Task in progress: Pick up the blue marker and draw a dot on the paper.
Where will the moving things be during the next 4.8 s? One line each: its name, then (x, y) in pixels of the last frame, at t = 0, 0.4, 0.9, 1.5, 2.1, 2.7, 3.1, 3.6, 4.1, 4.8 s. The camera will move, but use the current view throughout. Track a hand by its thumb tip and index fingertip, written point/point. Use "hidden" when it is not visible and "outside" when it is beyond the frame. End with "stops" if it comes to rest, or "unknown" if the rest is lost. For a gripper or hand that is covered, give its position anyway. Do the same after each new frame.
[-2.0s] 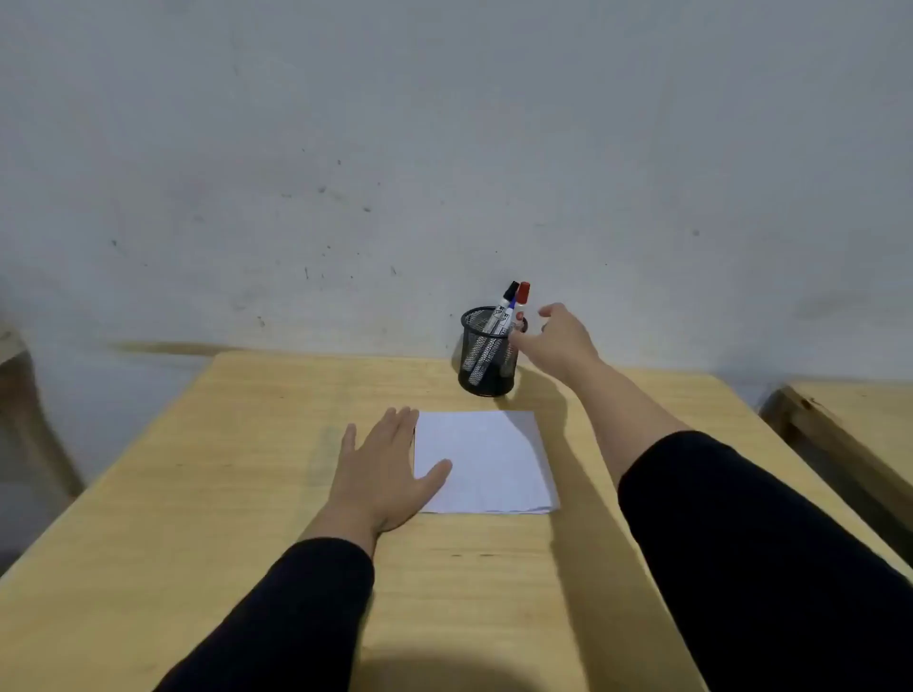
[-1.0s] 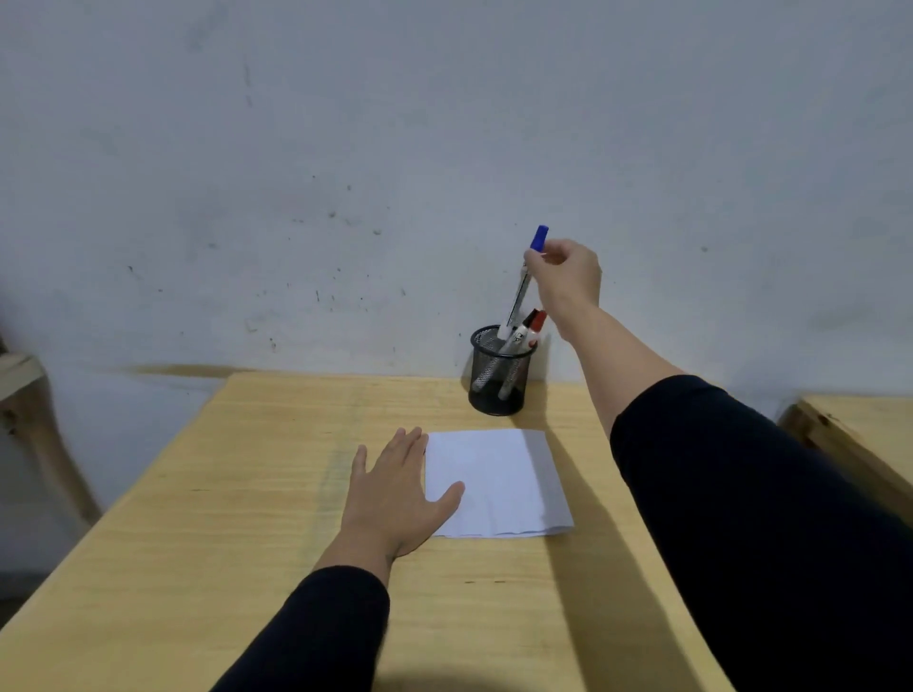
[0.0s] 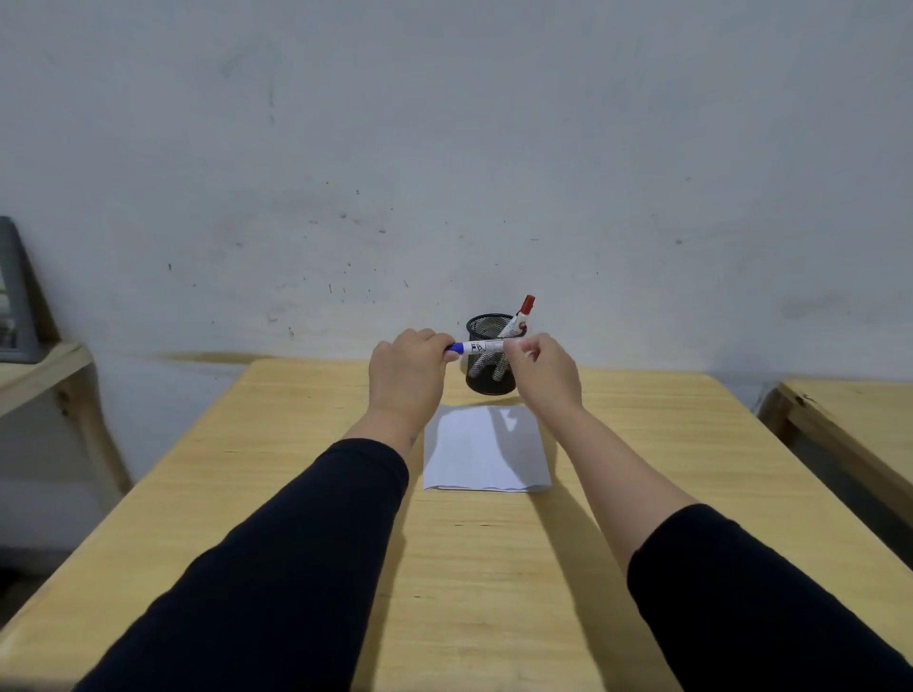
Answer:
blue marker: (485, 347) (515, 351) (510, 356) (471, 369) (464, 367) (460, 370) (473, 363) (487, 335) (513, 306) (480, 349)
blue marker cap: (455, 348) (470, 382) (414, 416) (413, 421) (414, 421) (414, 423) (413, 423) (407, 379) (451, 345) (446, 357)
left hand: (451, 339)/(448, 336) (456, 370)/(465, 393) (407, 408)/(414, 408) (428, 419)/(398, 397) (424, 415)/(405, 399) (426, 417)/(403, 395) (426, 417)/(402, 395) (405, 381)/(412, 379) (442, 348)/(454, 343) (441, 358)/(450, 359)
right hand: (507, 340)/(511, 360) (502, 346)/(490, 361) (477, 357)/(478, 367) (439, 365)/(432, 375) (439, 375)/(440, 393) (431, 381)/(435, 403) (448, 355)/(439, 387) (472, 328)/(459, 353) (498, 301)/(479, 330) (490, 332)/(527, 300)

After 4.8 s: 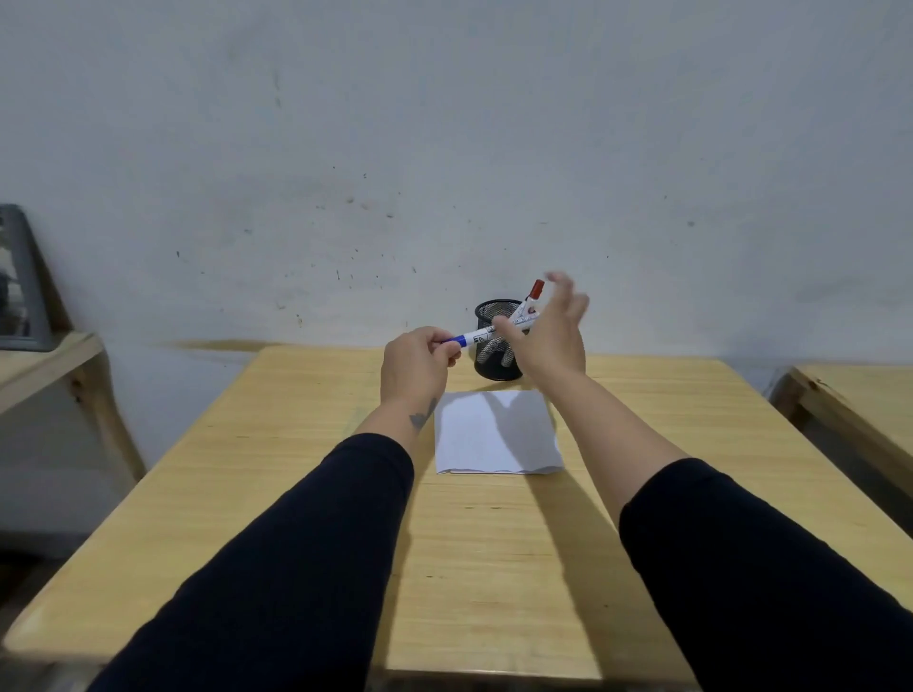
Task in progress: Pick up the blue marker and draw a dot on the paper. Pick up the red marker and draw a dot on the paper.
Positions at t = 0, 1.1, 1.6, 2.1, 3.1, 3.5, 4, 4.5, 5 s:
blue marker: (491, 332) (486, 307) (497, 318) stops
red marker: (521, 315) (521, 315) (521, 315) (523, 261) (505, 329) (536, 341) (527, 334) (485, 344) (472, 350)
blue marker cap: (456, 341) (503, 283) (520, 286) stops
red marker cap: (536, 288) (536, 288) (536, 288) (539, 229) (466, 331) (486, 363) (422, 415) stops
left hand: (451, 342)/(461, 344) (452, 416)/(417, 385) (452, 414)/(418, 382) (453, 417)/(417, 385) (460, 326)/(467, 328) (479, 359)/(483, 376) (423, 408)/(421, 407) (441, 408)/(426, 386) (442, 411)/(432, 386)
right hand: (501, 316)/(538, 283) (493, 304)/(500, 301) (525, 293)/(548, 285) (529, 252)/(533, 250) (524, 324)/(531, 337) (515, 338)/(504, 360) (509, 328)/(501, 343) (459, 342)/(456, 342) (450, 351)/(451, 372)

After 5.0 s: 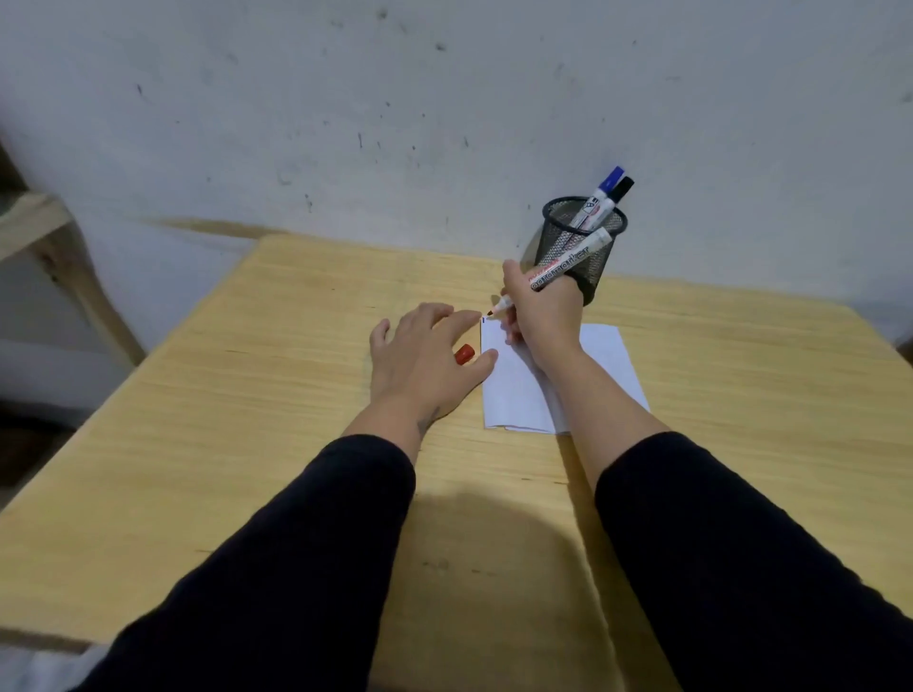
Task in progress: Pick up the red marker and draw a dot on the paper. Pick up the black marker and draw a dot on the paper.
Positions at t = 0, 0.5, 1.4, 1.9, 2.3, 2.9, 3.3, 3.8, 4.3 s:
red marker: (551, 271) (544, 279) (572, 274) (650, 215) (770, 144) (665, 207) (617, 244) (660, 162) (610, 220)
red marker cap: (464, 354) (465, 355) (463, 358) (482, 276) (575, 219) (544, 234) (551, 239) (690, 120) (634, 179)
left hand: (491, 345)/(477, 309) (491, 346)/(478, 317) (488, 349)/(460, 322) (487, 280)/(494, 275) (565, 220)/(594, 225) (546, 228)/(558, 241) (549, 247)/(532, 229) (505, 357)/(454, 306) (504, 358)/(454, 307)
right hand: (508, 266)/(506, 295) (505, 277)/(504, 303) (545, 250)/(519, 286) (592, 204)/(566, 240) (661, 148)/(626, 195) (633, 175)/(672, 199) (611, 246)/(598, 223) (644, 161)/(649, 156) (597, 214)/(618, 208)

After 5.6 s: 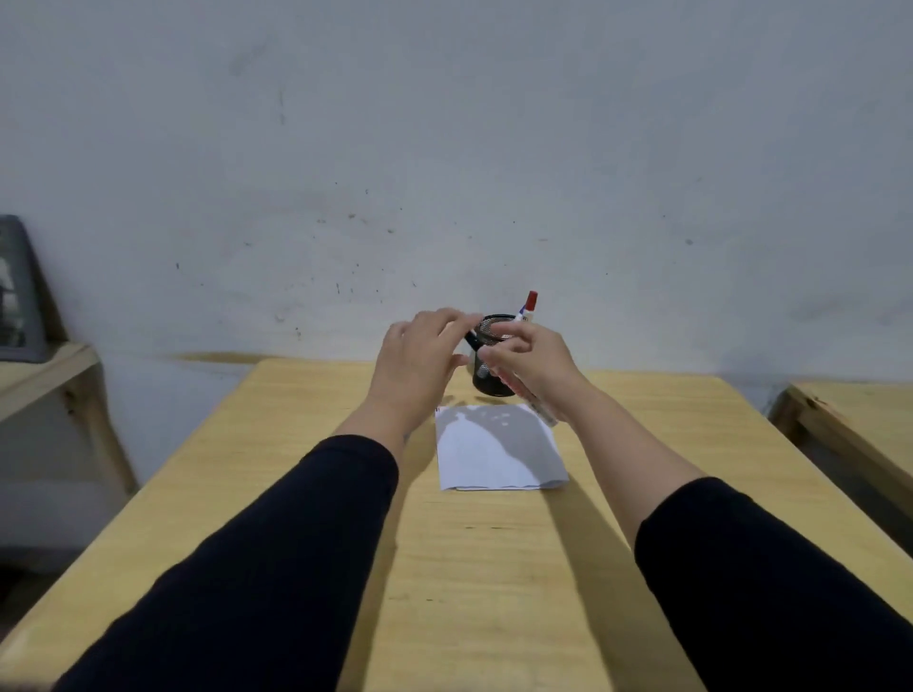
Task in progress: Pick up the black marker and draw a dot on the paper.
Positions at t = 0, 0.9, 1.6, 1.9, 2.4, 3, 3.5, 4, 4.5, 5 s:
black marker: (511, 378) (520, 356) (503, 371) (483, 368) (475, 369) (474, 370) (488, 366) (504, 340) (537, 302) (539, 322)
black marker cap: (474, 340) hidden (427, 426) (428, 429) (429, 429) (429, 431) (428, 431) (421, 381) (466, 344) (474, 353)
left hand: (463, 355)/(474, 318) (467, 365)/(472, 383) (443, 419)/(432, 418) (448, 428)/(430, 400) (448, 430)/(437, 407) (450, 433)/(425, 396) (447, 432)/(423, 397) (417, 388)/(425, 385) (461, 351)/(471, 345) (469, 359)/(479, 355)
right hand: (481, 353)/(490, 330) (502, 353)/(489, 376) (476, 370)/(475, 371) (454, 358)/(448, 380) (453, 373)/(458, 391) (450, 376)/(455, 393) (467, 358)/(461, 379) (488, 337)/(474, 357) (517, 296)/(498, 324) (517, 320)/(498, 341)

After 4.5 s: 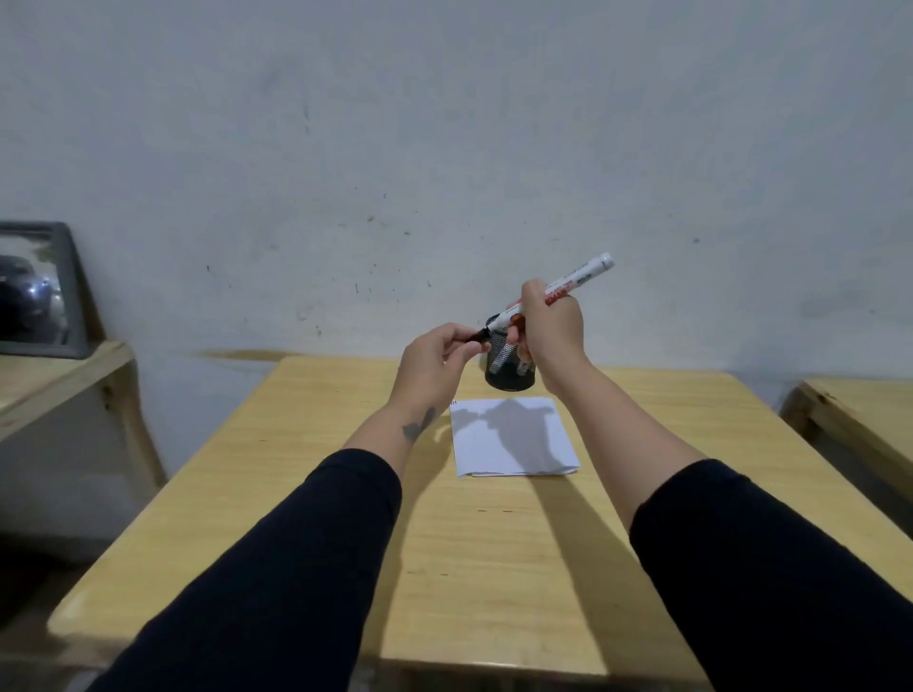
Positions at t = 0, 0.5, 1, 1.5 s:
black marker: (546, 295) (547, 313) (515, 343) (544, 277)
black marker cap: (479, 337) (487, 344) (471, 354) (556, 239)
left hand: (475, 344)/(484, 338) (483, 350)/(492, 347) (464, 356)/(473, 355) (472, 435)/(434, 402)
right hand: (528, 291)/(510, 317) (528, 314)/(510, 333) (507, 349)/(502, 336) (546, 268)/(545, 263)

